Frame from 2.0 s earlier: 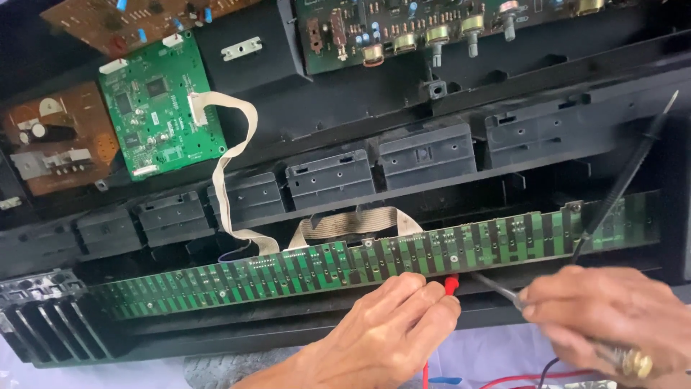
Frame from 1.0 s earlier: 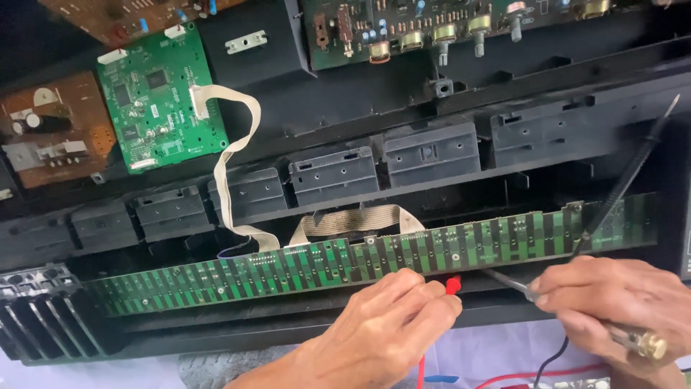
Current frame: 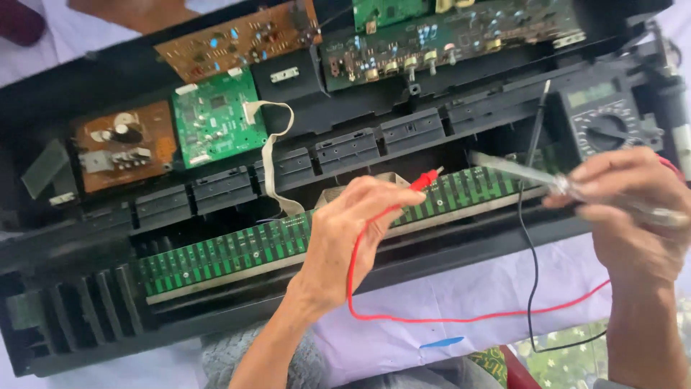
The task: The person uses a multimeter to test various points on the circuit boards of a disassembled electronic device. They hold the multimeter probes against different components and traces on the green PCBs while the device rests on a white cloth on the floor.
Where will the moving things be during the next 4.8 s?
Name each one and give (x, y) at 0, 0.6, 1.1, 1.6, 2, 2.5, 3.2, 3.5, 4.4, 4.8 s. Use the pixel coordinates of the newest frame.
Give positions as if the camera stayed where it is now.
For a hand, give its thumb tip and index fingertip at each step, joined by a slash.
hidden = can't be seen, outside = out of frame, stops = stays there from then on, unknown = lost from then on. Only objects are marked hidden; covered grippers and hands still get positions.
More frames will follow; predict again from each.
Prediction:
red multimeter probe: (419, 185) (391, 170) (413, 178) (459, 173) (611, 55) (539, 96) stops
clear-handled screwdriver with gold cap: (578, 191) (532, 171) (452, 280) (505, 238) (544, 208) (590, 172) (499, 201) (504, 171) (468, 150) (477, 179)
left hand: (396, 207)/(418, 199) (375, 196)/(395, 169) (433, 244)/(436, 213) (442, 248)/(458, 230) (479, 294)/(495, 261) (448, 278)/(496, 273) (480, 291)/(532, 283) (493, 309)/(502, 292) (343, 208)/(349, 191) (363, 232)/(353, 218)
right hand: (585, 207)/(589, 192) (521, 185)/(533, 178) (415, 285)/(408, 269) (452, 268)/(456, 266) (571, 136)/(591, 148) (592, 170)/(584, 153) (478, 204)/(482, 195) (500, 169)/(520, 127) (470, 141)/(470, 120) (475, 170)/(518, 124)

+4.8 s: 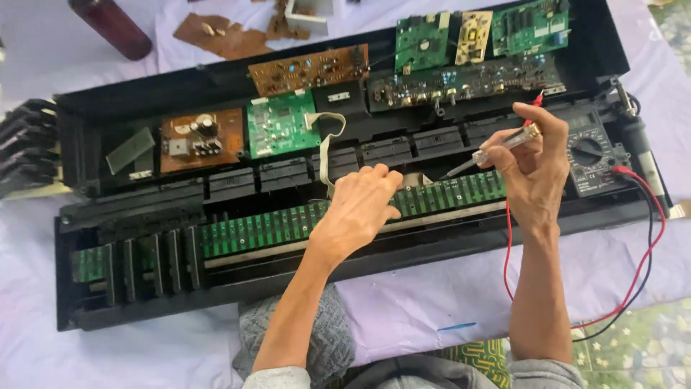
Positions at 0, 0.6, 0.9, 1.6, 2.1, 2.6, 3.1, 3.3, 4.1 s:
clear-handled screwdriver with gold cap: (492, 151) (514, 167) (512, 175) (505, 179) (510, 179) stops
left hand: (395, 213)/(388, 198) (378, 214)/(388, 196) (373, 216)/(391, 195) stops
right hand: (491, 145)/(520, 112) (496, 167)/(532, 144) (496, 172)/(529, 155) (497, 183)/(520, 162) (504, 181)/(524, 163) (503, 182)/(522, 166) (504, 184)/(522, 167) stops

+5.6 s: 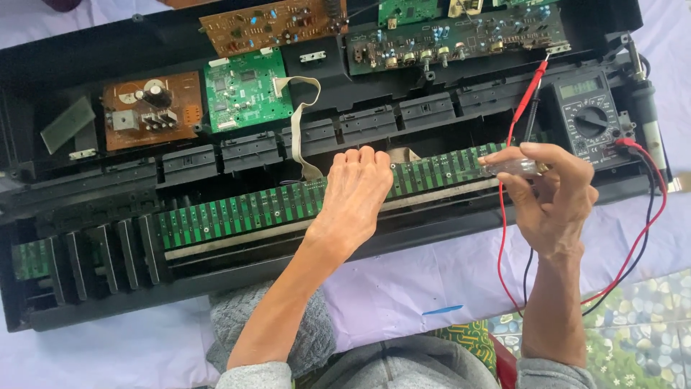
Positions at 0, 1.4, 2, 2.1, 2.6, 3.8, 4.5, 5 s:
clear-handled screwdriver with gold cap: (512, 168) (504, 167) (500, 166) (500, 166) (498, 165) (502, 158) (506, 147) (532, 160)
left hand: (352, 202)/(375, 178) (356, 204)/(374, 177) (358, 193)/(375, 179) (359, 192)/(375, 179) (361, 190)/(375, 178) (358, 193)/(375, 182) (363, 196)/(376, 179) (357, 203)/(376, 179)
right hand: (506, 171)/(531, 153) (500, 174)/(520, 153) (490, 163)/(511, 140) (489, 163)/(511, 138) (484, 164)/(509, 137) (483, 154)/(514, 128) (480, 149)/(521, 127) (506, 156)/(560, 147)

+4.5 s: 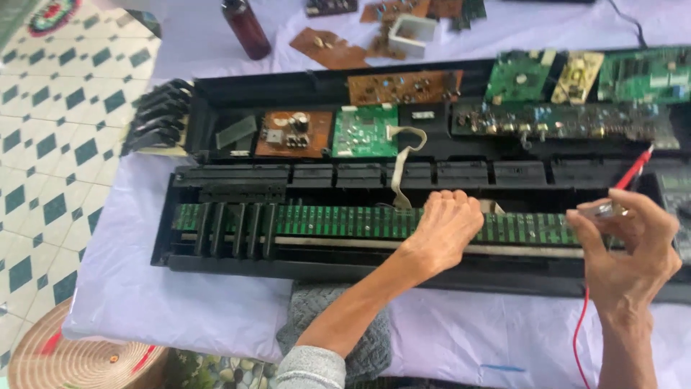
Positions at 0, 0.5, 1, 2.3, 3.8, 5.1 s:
clear-handled screwdriver with gold cap: (600, 212) (626, 227) (613, 223) (597, 220) (609, 227) (613, 228)
left hand: (445, 234)/(461, 222) (438, 239)/(462, 221) (431, 237)/(459, 224) stops
right hand: (572, 210)/(617, 196) (599, 220)/(656, 218) (591, 219)/(644, 216) (568, 219)/(611, 199) (586, 220)/(645, 220) (589, 221)/(644, 218)

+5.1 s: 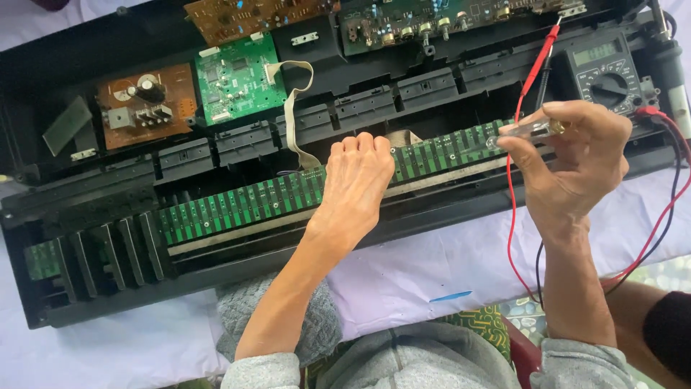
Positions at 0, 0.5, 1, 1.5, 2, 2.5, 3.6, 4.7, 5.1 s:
clear-handled screwdriver with gold cap: (526, 133) (522, 139) (520, 140) (512, 147) (526, 136) (523, 138) stops
right hand: (500, 130)/(556, 114) (501, 141)/(549, 120) (502, 144)/(547, 126) (494, 149)/(529, 135) (509, 137)/(555, 117) (504, 141)/(548, 123) (504, 144)/(547, 127) stops

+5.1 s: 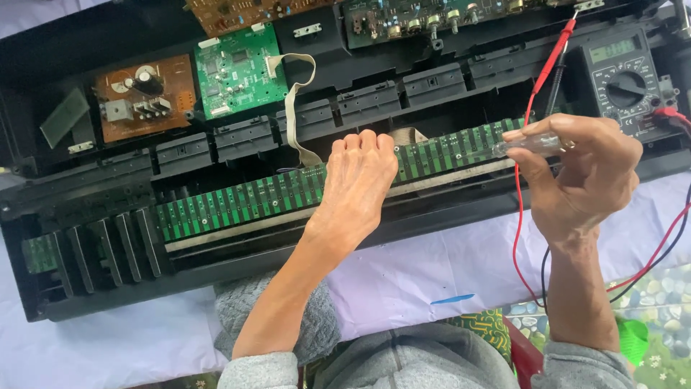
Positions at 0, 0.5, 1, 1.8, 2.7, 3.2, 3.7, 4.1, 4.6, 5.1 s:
right hand: (514, 146)/(565, 131) (512, 146)/(563, 131) (514, 147)/(566, 133) (511, 147)/(559, 129) (496, 145)/(527, 118) (509, 140)/(558, 120) (510, 142)/(566, 126) stops

